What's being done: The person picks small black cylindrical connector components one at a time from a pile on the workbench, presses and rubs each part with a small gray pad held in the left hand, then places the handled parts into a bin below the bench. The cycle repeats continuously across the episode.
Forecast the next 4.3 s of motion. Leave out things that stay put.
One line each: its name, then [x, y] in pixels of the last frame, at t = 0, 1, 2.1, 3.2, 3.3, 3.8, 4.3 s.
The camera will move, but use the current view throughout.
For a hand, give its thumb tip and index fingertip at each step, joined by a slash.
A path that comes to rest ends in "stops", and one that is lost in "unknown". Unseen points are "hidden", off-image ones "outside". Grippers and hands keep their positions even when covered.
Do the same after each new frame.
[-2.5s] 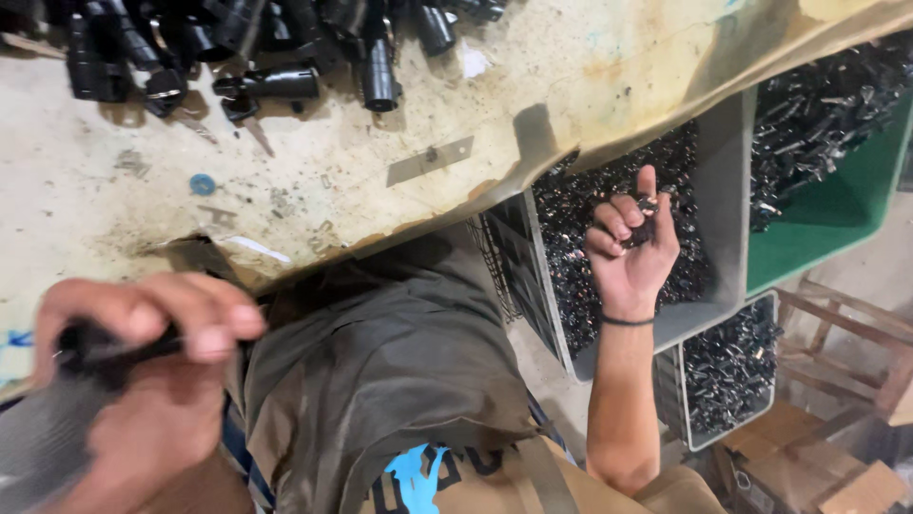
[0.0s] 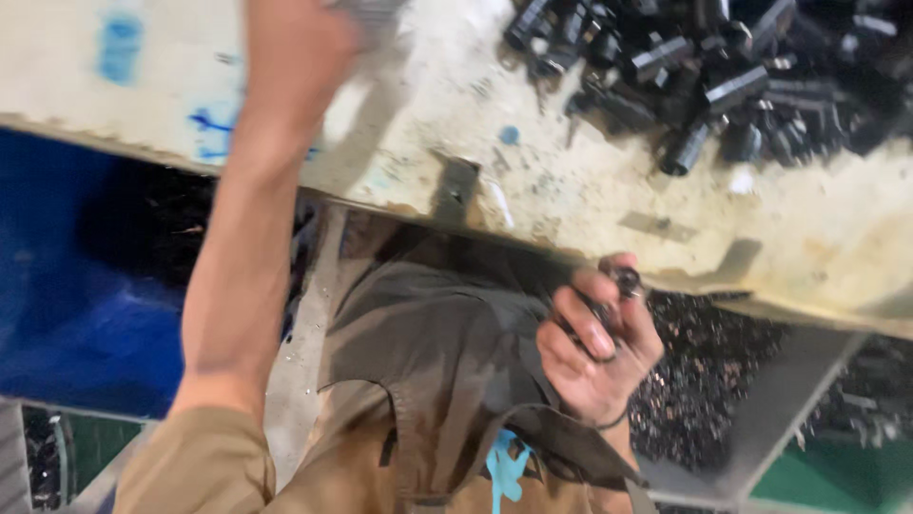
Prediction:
handful of small black contact caps: [613, 303] [587, 298] hidden [596, 303] [596, 304] [543, 324] [565, 321]
black lock cylinder with key: hidden [234, 34] [543, 379] hidden hidden hidden hidden
black lock cylinder with key: hidden hidden hidden [271, 77] [319, 110] [528, 334] [540, 356]
right hand: [645, 298]/[636, 279] [627, 277]/[595, 236] [553, 365]/[571, 355] [638, 294]/[593, 276] [630, 294]/[591, 272] [539, 340]/[557, 325] [549, 355]/[560, 327]

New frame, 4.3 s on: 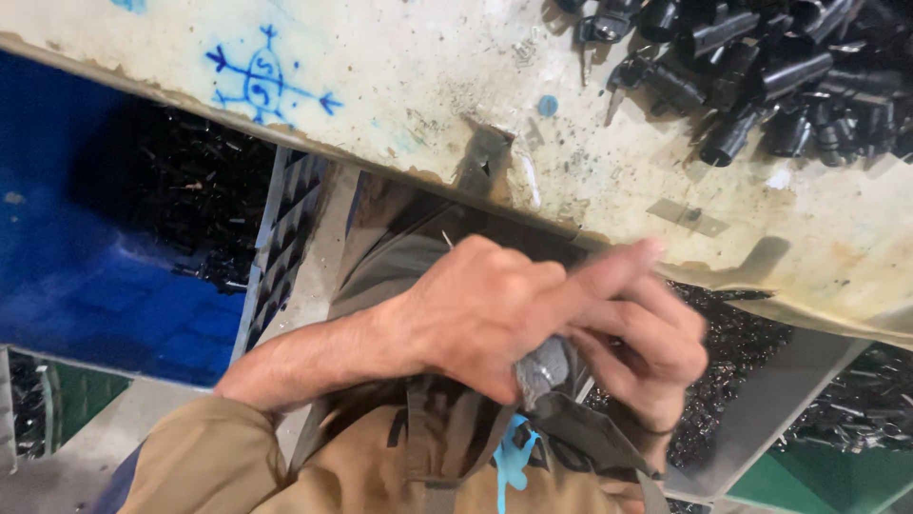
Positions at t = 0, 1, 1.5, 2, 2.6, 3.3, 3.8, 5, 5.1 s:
handful of small black contact caps: [591, 308] [628, 305] [620, 305] [635, 271] [626, 324] [632, 287] [618, 337] hidden hidden
black lock cylinder with key: hidden hidden [562, 298] [330, 59] [558, 294] [189, 198] hidden hidden hidden
black lock cylinder with key: hidden [593, 12] [593, 12] [593, 12] [593, 12] [593, 12] hidden [575, 359] [568, 369]
right hand: [569, 342]/[585, 313] [682, 297]/[646, 296] [653, 319]/[661, 298] [668, 255]/[642, 218] [633, 338]/[657, 315] [642, 280]/[681, 238] [649, 346]/[633, 328] [582, 352]/[604, 336] [568, 368]/[582, 343]

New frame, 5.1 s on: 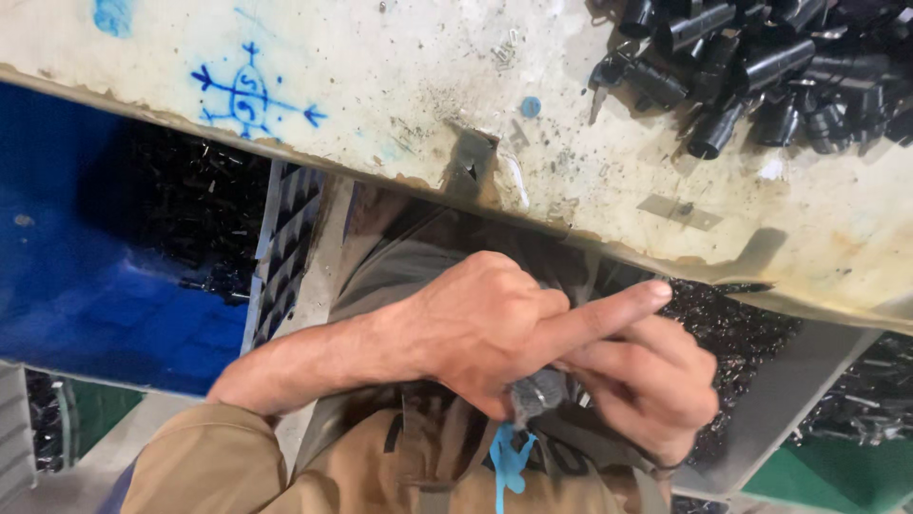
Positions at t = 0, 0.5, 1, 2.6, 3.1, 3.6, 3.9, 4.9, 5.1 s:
handful of small black contact caps: hidden [592, 286] [636, 292] hidden hidden hidden hidden hidden hidden
handful of small black contact caps: hidden hidden hidden hidden hidden [708, 376] [728, 388] [692, 360] [658, 338]
black lock cylinder with key: hidden hidden hidden hidden hidden hidden hidden [503, 284] [569, 329]
left hand: [507, 391]/[632, 273] [277, 128]/[220, 40] unknown
right hand: [560, 368]/[571, 341] [639, 283]/[611, 262] [665, 310]/[649, 272] [726, 350]/[746, 356] [647, 340]/[636, 342] [737, 366]/[749, 340] [773, 385]/[776, 357] [724, 341]/[729, 335] [686, 327]/[679, 300]

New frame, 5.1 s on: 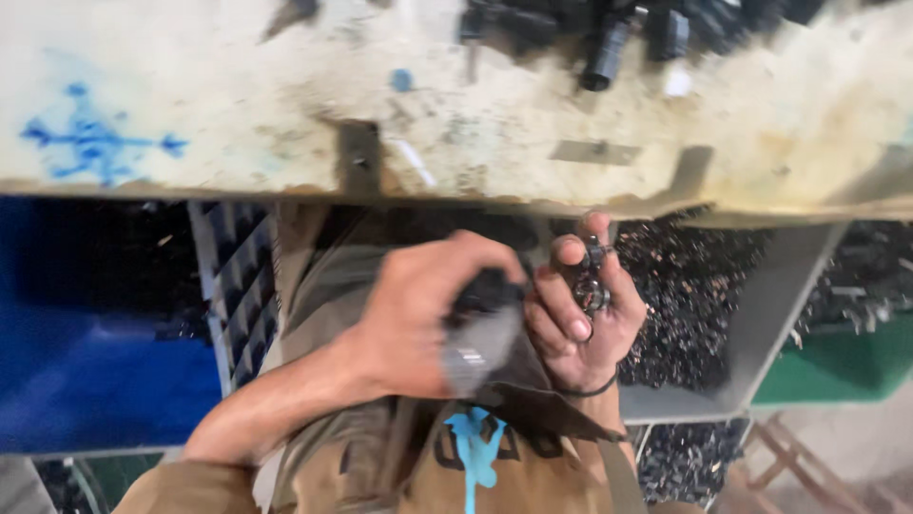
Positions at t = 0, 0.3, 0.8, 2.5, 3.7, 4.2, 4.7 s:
handful of small black contact caps: [592, 278] [531, 260] [488, 288] [565, 251] hidden hidden [574, 254]
black lock cylinder with key: [485, 293] [477, 266] [470, 293] hidden hidden hidden hidden
left hand: [506, 315]/[511, 269] [511, 301]/[497, 245] [499, 323]/[498, 193] [189, 15]/outside [340, 308]/[342, 207] unknown
right hand: [618, 261]/[602, 235] [560, 271]/[547, 234] [505, 295]/[520, 278] [605, 249]/[559, 237] [511, 269]/[508, 249] [472, 237]/[478, 216] [610, 241]/[581, 226]

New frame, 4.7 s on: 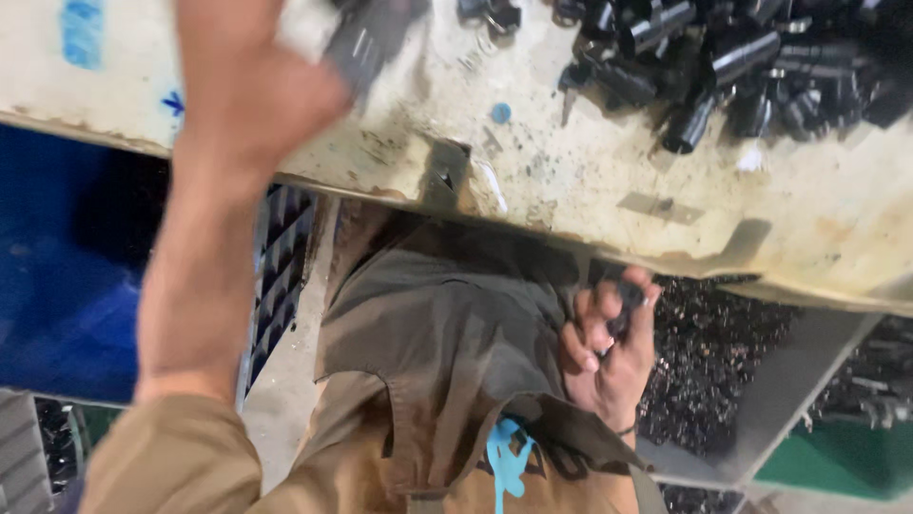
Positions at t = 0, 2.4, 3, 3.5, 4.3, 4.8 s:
handful of small black contact caps: [623, 304] [637, 301] [544, 300] [573, 300] [616, 299] [629, 290]
black lock cylinder with key: hidden [458, 26] [523, 302] hidden hidden hidden
black lock cylinder with key: hidden [505, 33] [505, 33] [505, 33] [395, 199] [357, 166]
left hand: [375, 80]/[360, 66] [440, 35]/outside [534, 341]/[556, 222] [368, 309]/[390, 211] [405, 257]/[430, 182] [360, 127]/[404, 126]
right hand: [660, 299]/[636, 280] [666, 302]/[644, 277] [553, 303]/[576, 293] [615, 286]/[583, 281] [643, 314]/[632, 286] [671, 237]/[679, 183]

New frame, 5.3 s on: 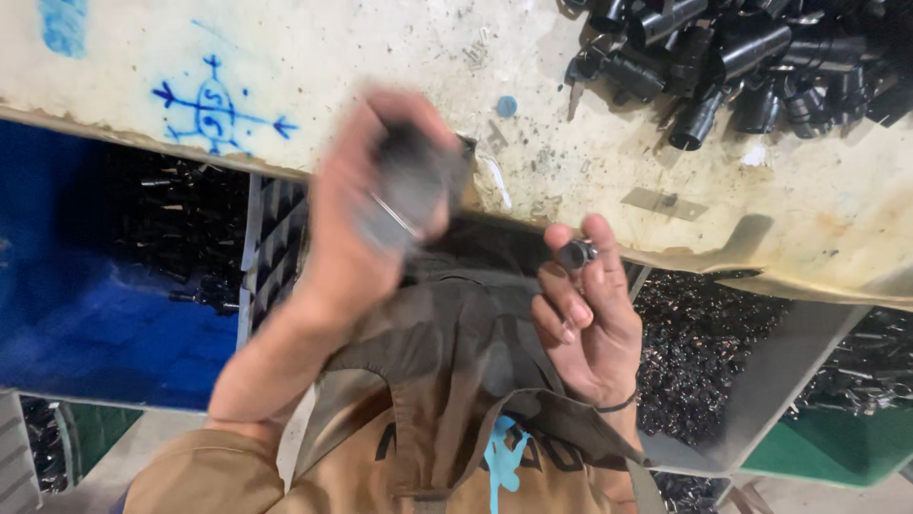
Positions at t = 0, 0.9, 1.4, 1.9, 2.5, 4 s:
handful of small black contact caps: [576, 254] [592, 274] [602, 288] [636, 292] [567, 347] [646, 283]
black lock cylinder with key: [407, 154] [513, 335] hidden hidden hidden hidden
black lock cylinder with key: hidden hidden hidden outside [553, 352] hidden
left hand: [409, 158]/[437, 148] [485, 359]/[576, 236] unknown
right hand: [613, 267]/[599, 226] [510, 339]/[518, 311] [639, 293]/[602, 285] [645, 308]/[648, 280] [572, 336]/[593, 322] [672, 286]/[651, 253]

